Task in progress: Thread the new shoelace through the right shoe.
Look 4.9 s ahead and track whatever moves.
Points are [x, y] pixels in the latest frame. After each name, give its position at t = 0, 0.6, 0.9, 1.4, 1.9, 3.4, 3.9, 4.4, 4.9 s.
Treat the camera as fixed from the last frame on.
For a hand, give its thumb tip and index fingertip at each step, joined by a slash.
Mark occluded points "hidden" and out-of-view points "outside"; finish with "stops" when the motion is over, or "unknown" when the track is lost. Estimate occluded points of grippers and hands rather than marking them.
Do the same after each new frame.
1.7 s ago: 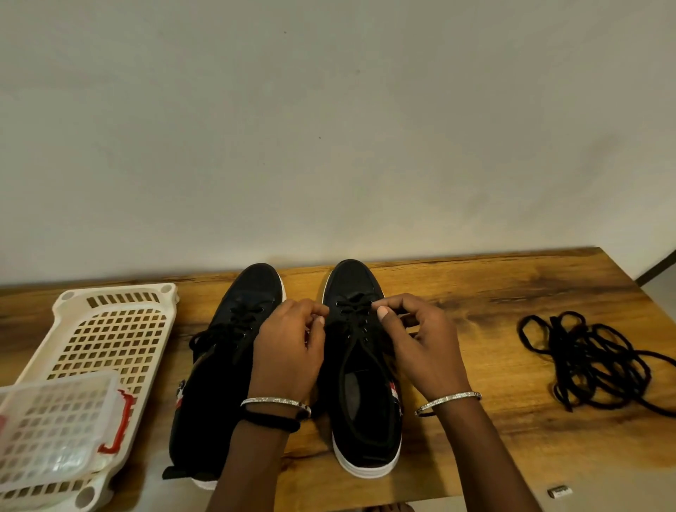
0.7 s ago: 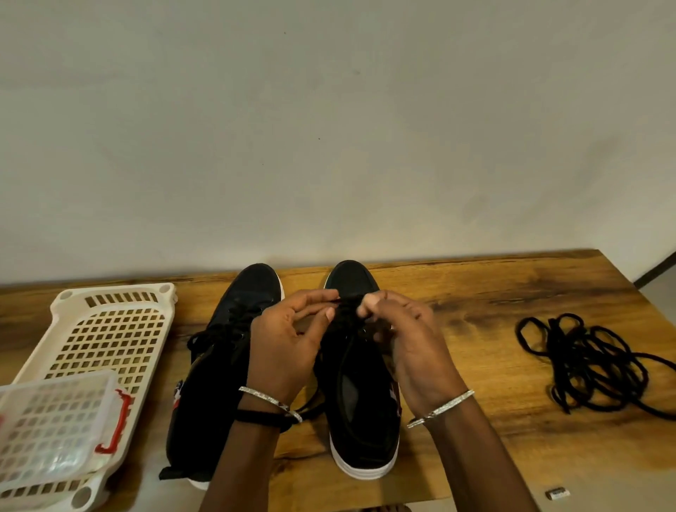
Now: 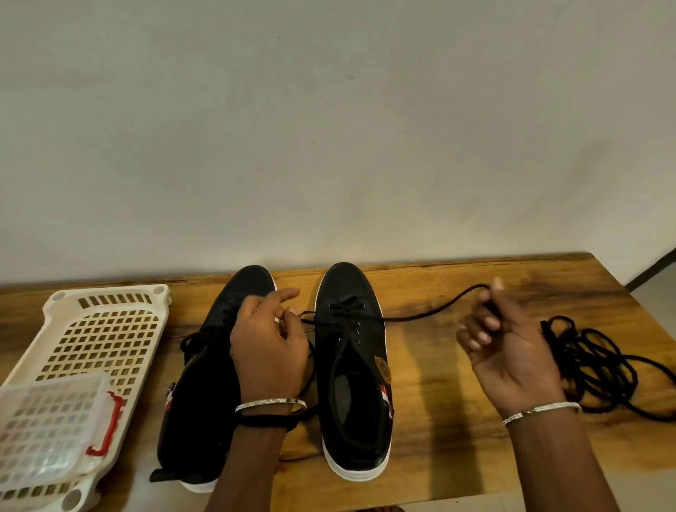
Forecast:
black shoelace: [407, 318] [351, 315] [359, 312] [355, 320] [339, 318] [354, 312] [347, 319] [362, 329] [363, 325]
left hand: [289, 306]/[297, 289] [355, 322]/[365, 281] [353, 315]/[364, 303] [351, 314]/[351, 311] [308, 289]/[312, 290] [365, 343]/[349, 296] [361, 352]/[326, 289] [364, 356]/[321, 290] [351, 330]/[325, 310]
right hand: [493, 279]/[480, 299] [358, 299]/[347, 339] [366, 304]/[365, 314] [354, 363]/[368, 331] [355, 357]/[363, 339] [394, 305]/[378, 311] [379, 338]/[382, 337] [439, 297]/[438, 312] [387, 333]/[390, 346]

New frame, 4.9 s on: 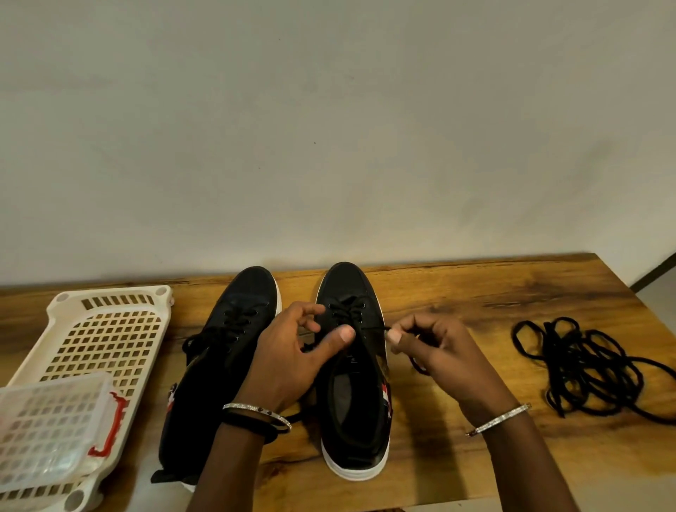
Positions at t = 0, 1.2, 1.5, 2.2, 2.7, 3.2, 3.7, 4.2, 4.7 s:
black shoelace: [364, 326] [352, 325] [382, 334] [403, 300] [394, 348] [361, 319] [355, 315] stops
left hand: [353, 331]/[326, 311] [307, 318]/[311, 329] [352, 320]/[356, 304] [338, 313]/[338, 313] [327, 307]/[327, 312] [347, 343]/[334, 340] [330, 342]/[330, 341] stops
right hand: [389, 334]/[392, 348] [379, 332]/[384, 349] [406, 326]/[394, 355] [515, 290]/[510, 278] [478, 282]/[447, 291] [385, 297]/[364, 309] [371, 315]/[363, 303] [361, 329]/[357, 328] [358, 328]/[356, 327]

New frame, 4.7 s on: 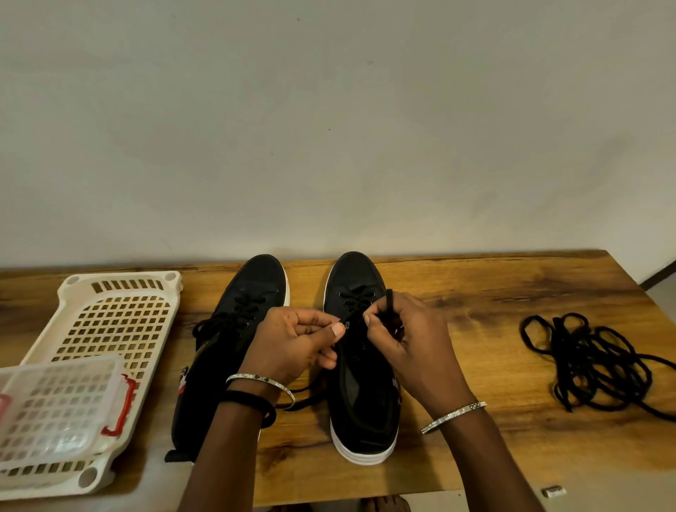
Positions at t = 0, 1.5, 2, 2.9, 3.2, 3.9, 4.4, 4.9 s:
black shoelace: [363, 309] [361, 308] [356, 312] [343, 310] [345, 313] [334, 319] [350, 316] [350, 317]
left hand: [340, 330]/[341, 327] [339, 331]/[342, 329] [339, 332]/[341, 329] [296, 288]/[308, 296] [274, 276]/[284, 285] [285, 263]/[275, 295] [337, 322]/[331, 332] [327, 334]/[324, 370]
right hand: [368, 317]/[367, 317] [372, 320]/[366, 306] [358, 329]/[354, 326] [354, 329]/[354, 293] [359, 334]/[381, 260] [363, 342]/[369, 323] [362, 346]/[371, 312] [363, 343]/[371, 316]

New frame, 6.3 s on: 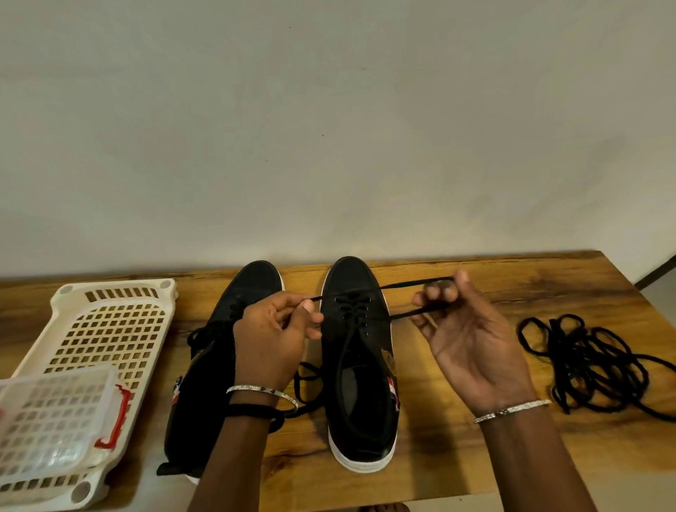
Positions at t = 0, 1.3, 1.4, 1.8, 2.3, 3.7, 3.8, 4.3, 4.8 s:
black shoelace: [378, 306] [356, 318] [356, 318] [363, 329] [367, 327] [359, 321] [360, 319] [372, 328] [356, 321]
left hand: [308, 301]/[315, 299] [351, 319]/[358, 313] [350, 323]/[356, 317] [362, 332]/[365, 326] [370, 327]/[369, 331] [363, 349]/[316, 299] [360, 349]/[315, 307] [346, 334]/[332, 335] [322, 322]/[323, 336]
right hand: [459, 273]/[452, 296] [362, 324]/[364, 315] [361, 328]/[366, 318] [363, 352]/[370, 337] [377, 339]/[374, 333] [390, 351]/[396, 364] [406, 326]/[405, 341] [411, 317]/[415, 302] [394, 340]/[391, 346]

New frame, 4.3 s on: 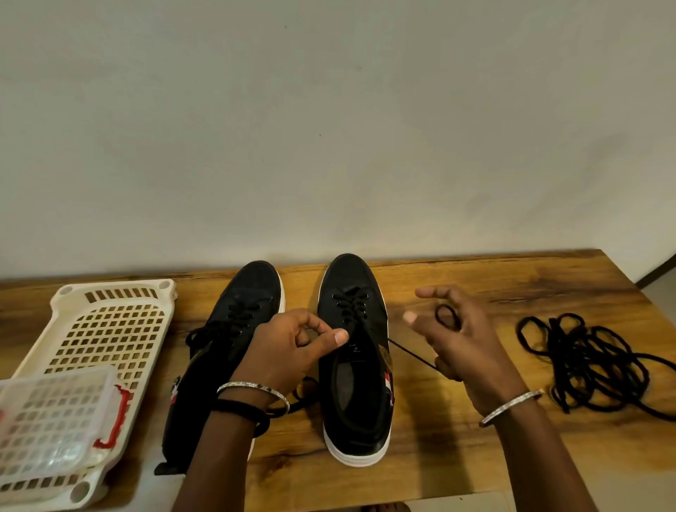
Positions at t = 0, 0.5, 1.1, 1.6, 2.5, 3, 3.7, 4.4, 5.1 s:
black shoelace: [370, 328] [354, 321] [358, 323] [361, 333] [451, 416] [459, 398] [447, 362] [414, 376] [413, 189]
left hand: [343, 334]/[330, 335] [320, 322]/[321, 336] [327, 313]/[330, 341] [300, 213]/[312, 268] unknown
right hand: [408, 317]/[413, 301] [392, 339]/[389, 346] [398, 327]/[394, 355] [418, 225]/[409, 274] outside unknown

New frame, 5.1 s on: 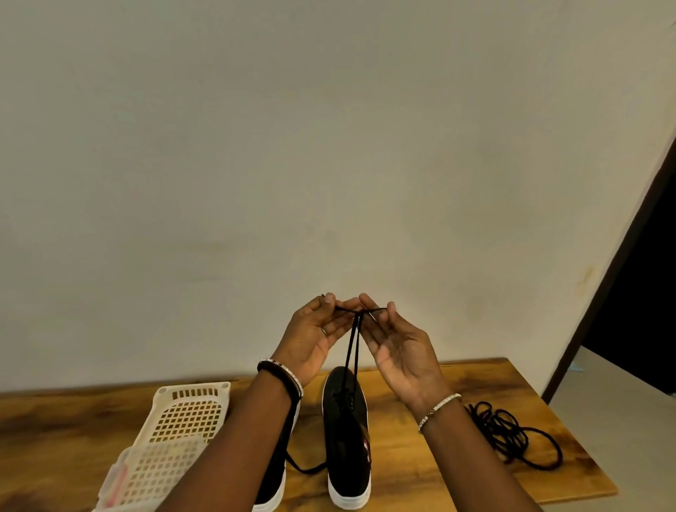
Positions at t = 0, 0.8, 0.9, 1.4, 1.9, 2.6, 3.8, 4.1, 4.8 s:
black shoelace: [354, 343] [348, 379] [347, 382] [346, 394] [344, 401] [348, 407] [347, 408] [347, 410] [349, 400]
left hand: [335, 295]/[346, 302] [308, 362]/[301, 362] [311, 356]/[302, 366] [324, 348]/[320, 369] [332, 400]/[325, 405] [336, 412]/[340, 409] [332, 409]/[333, 412] [333, 411]/[331, 417] [331, 383]/[343, 392]
right hand: [387, 303]/[381, 316] [391, 364]/[394, 364] [385, 388]/[396, 387] [392, 366]/[386, 377] [356, 406]/[360, 414] [369, 406]/[370, 423] [365, 418]/[366, 423] [364, 417]/[373, 437] [371, 388]/[366, 391]

